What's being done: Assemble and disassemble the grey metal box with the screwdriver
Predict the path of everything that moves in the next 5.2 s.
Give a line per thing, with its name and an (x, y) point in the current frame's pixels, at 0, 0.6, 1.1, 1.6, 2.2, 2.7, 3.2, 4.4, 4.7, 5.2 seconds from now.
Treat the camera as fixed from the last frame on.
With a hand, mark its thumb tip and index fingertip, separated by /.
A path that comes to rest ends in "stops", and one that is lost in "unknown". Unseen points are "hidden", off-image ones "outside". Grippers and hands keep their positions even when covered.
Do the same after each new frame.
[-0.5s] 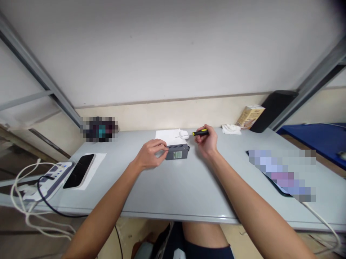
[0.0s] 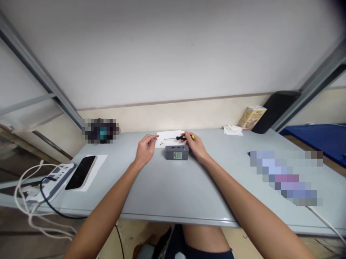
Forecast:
black and yellow screwdriver: (180, 137) (183, 138) (201, 138) (195, 140) (193, 140) (193, 139) (194, 138) (200, 137) (193, 134) (196, 133)
left hand: (154, 140)/(160, 138) (164, 146)/(168, 144) (164, 153)/(169, 148) (177, 154)/(181, 150) (177, 152)/(179, 150) (177, 150)/(176, 152) (177, 150)/(175, 152) (179, 152)/(180, 151) stops
right hand: (185, 131)/(182, 136) (190, 128)/(185, 135) (207, 125)/(206, 132) (201, 128)/(201, 134) (198, 128)/(197, 135) (200, 126)/(198, 133) (201, 124)/(198, 133) (203, 122)/(201, 130) (195, 125)/(191, 122) (200, 120)/(199, 124)

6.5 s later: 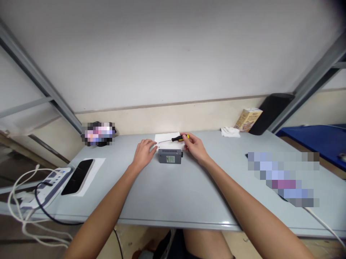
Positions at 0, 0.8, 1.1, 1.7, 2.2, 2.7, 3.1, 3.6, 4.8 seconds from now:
black and yellow screwdriver: (175, 139) (175, 138) (176, 137) (180, 135) (189, 131) (190, 131) (193, 130) (185, 138) (184, 135)
left hand: (156, 146)/(157, 144) (156, 143)/(157, 144) (157, 143)/(157, 144) (158, 145)/(158, 141) (166, 153)/(163, 153) (167, 156)/(166, 154) (168, 168)/(169, 156) (166, 151)/(164, 160) (157, 142)/(159, 145)
right hand: (182, 135)/(179, 135) (184, 132)/(180, 133) (186, 132)/(181, 133) (190, 129)/(186, 131) (200, 124)/(194, 128) (202, 123)/(197, 127) (207, 120)/(200, 125) (197, 124)/(192, 130) (195, 126)/(190, 130)

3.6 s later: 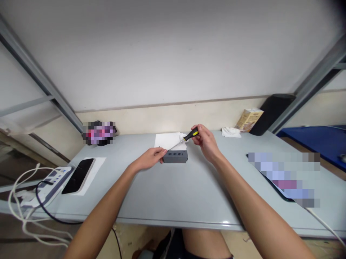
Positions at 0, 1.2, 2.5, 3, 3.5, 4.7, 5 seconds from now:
black and yellow screwdriver: (187, 137) (186, 135) (176, 140) (175, 139) (176, 139) (201, 135) (199, 133)
left hand: (167, 150)/(165, 160) (158, 142)/(160, 144) (158, 145)/(160, 145) (159, 145)/(160, 145) (158, 143)/(161, 145) (178, 156)/(185, 148) (177, 156)/(185, 150)
right hand: (199, 124)/(193, 130) (197, 126)/(191, 130) (185, 133)/(181, 135) (186, 133)/(180, 134) (185, 132)/(181, 134) (213, 118)/(208, 127) (209, 119)/(201, 120)

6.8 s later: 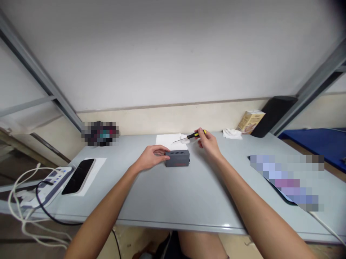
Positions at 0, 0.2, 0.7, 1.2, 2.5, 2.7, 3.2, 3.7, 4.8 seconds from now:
black and yellow screwdriver: (191, 136) (196, 134) (205, 139) (193, 150) (177, 141) (178, 141) (193, 134) (187, 144) (194, 148)
grey metal box with red lettering: (177, 158) (177, 159) (178, 161) (177, 161) (178, 161) (178, 161) (178, 161) (167, 169) (165, 167)
tiny black screw: hidden hidden (188, 172) (188, 172) (162, 146) (162, 146) hidden hidden hidden
left hand: (170, 158)/(170, 153) (170, 154)/(169, 154) (172, 169)/(175, 154) (165, 169)/(171, 155) (160, 147)/(163, 143) (160, 147)/(164, 143) (173, 160)/(173, 150) (165, 160)/(170, 151) (167, 164)/(167, 158)
right hand: (199, 126)/(194, 133) (206, 123)/(200, 131) (212, 121)/(207, 132) (189, 135)/(194, 146) (183, 136)/(180, 138) (185, 134)/(182, 137) (205, 124)/(198, 130) (194, 129)/(190, 138) (192, 131)/(193, 141)

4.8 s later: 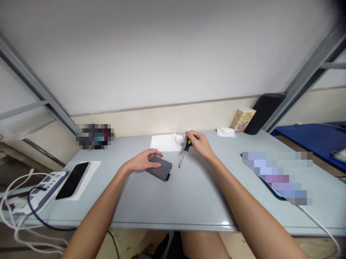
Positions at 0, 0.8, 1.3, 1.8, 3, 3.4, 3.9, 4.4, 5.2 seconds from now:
black and yellow screwdriver: (187, 147) (177, 141) (178, 140) (191, 138) (179, 148) (172, 151) (180, 150) (184, 149) (191, 141)
grey metal box with red lettering: (159, 168) (168, 170) (168, 170) (168, 170) (174, 164) (175, 165) (183, 164) (189, 163) (189, 163)
green circuit board: hidden hidden hidden hidden hidden hidden (166, 164) (168, 165) (177, 176)
tiny black screw: (179, 167) (162, 150) (156, 149) stops
left hand: (161, 165)/(162, 159) (162, 152)/(162, 153) (155, 147)/(157, 147) (160, 170)/(165, 156) (172, 176)/(172, 153) (173, 178)/(171, 153) (162, 177)/(168, 153) (170, 173)/(172, 157) (180, 189)/(185, 167)
right hand: (184, 131)/(186, 141) (185, 129)/(181, 136) (186, 128)/(182, 135) (200, 122)/(196, 132) (184, 131)/(180, 142) (173, 139)/(174, 146) (180, 133)/(181, 144) (183, 131)/(183, 142) (202, 124)/(195, 134)

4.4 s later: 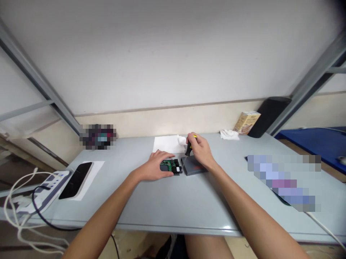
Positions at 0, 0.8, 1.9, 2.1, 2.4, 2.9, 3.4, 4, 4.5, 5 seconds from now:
black and yellow screwdriver: (188, 151) (196, 143) (184, 150) (181, 150) (171, 155) (172, 155) (176, 149) (180, 145) (188, 141) (194, 139)
green circuit board: (172, 166) (181, 178) (181, 187) stops
left hand: (173, 175)/(175, 158) (184, 191)/(189, 169) (162, 156)/(166, 160) (159, 154)/(163, 158) (158, 155)/(163, 159) (162, 156)/(165, 161) (163, 160)/(166, 162) (166, 159)/(163, 164) (169, 146)/(166, 152) (174, 147)/(170, 152)
right hand: (189, 133)/(188, 144) (207, 126)/(200, 136) (187, 133)/(185, 143) (186, 133)/(183, 142) (174, 143)/(173, 149) (175, 142)/(173, 149) (180, 137)/(178, 144) (187, 132)/(183, 139) (197, 128)/(191, 136) (205, 125)/(197, 134)

